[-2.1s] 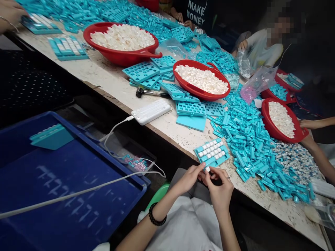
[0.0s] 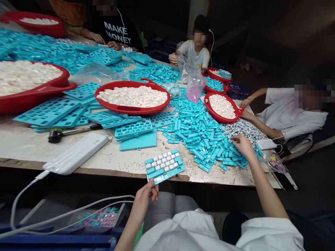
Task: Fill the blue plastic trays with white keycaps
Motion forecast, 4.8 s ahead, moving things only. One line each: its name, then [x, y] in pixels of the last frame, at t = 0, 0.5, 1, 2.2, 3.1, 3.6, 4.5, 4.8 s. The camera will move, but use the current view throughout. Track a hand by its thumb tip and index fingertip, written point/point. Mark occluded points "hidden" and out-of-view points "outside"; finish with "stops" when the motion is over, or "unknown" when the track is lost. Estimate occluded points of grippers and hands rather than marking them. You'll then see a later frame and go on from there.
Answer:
blue keyboard tray with white keycaps: [164, 167] [161, 173] [161, 171] [172, 169] [155, 169] [154, 170] [155, 167] [156, 166]
long blue spacebar keycap: hidden hidden hidden hidden [204, 156] [154, 202] [156, 178] [157, 178]
left hand: [153, 177]/[157, 191] [152, 184]/[154, 199] [159, 184]/[165, 197] [175, 185]/[176, 199] [145, 180]/[151, 193] [150, 195]/[156, 204] [152, 187]/[156, 176] [152, 188]/[157, 177]
right hand: [234, 140]/[231, 137] [233, 141]/[234, 141] [224, 138]/[227, 137] [181, 176]/[180, 176] [201, 154]/[204, 154] [164, 204]/[152, 202] [163, 178]/[157, 176] [163, 178]/[155, 176]

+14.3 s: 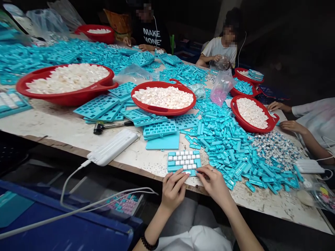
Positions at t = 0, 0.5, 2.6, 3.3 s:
small printed keycap: [197, 172] hidden [186, 166] hidden
white paper tissue: hidden hidden [207, 53] [197, 205]
left hand: [181, 180]/[189, 175] [180, 180]/[190, 175] [164, 159]/[172, 151] [141, 239]/[153, 188]
right hand: [199, 174]/[195, 172] [202, 177]/[194, 171] [213, 52]/[214, 58] [220, 189]/[210, 169]

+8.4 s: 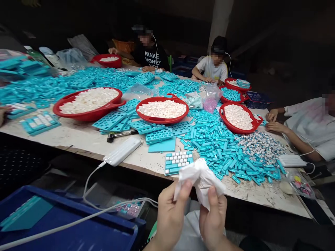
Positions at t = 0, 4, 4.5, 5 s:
white paper tissue: [200, 179] hidden hidden [177, 189]

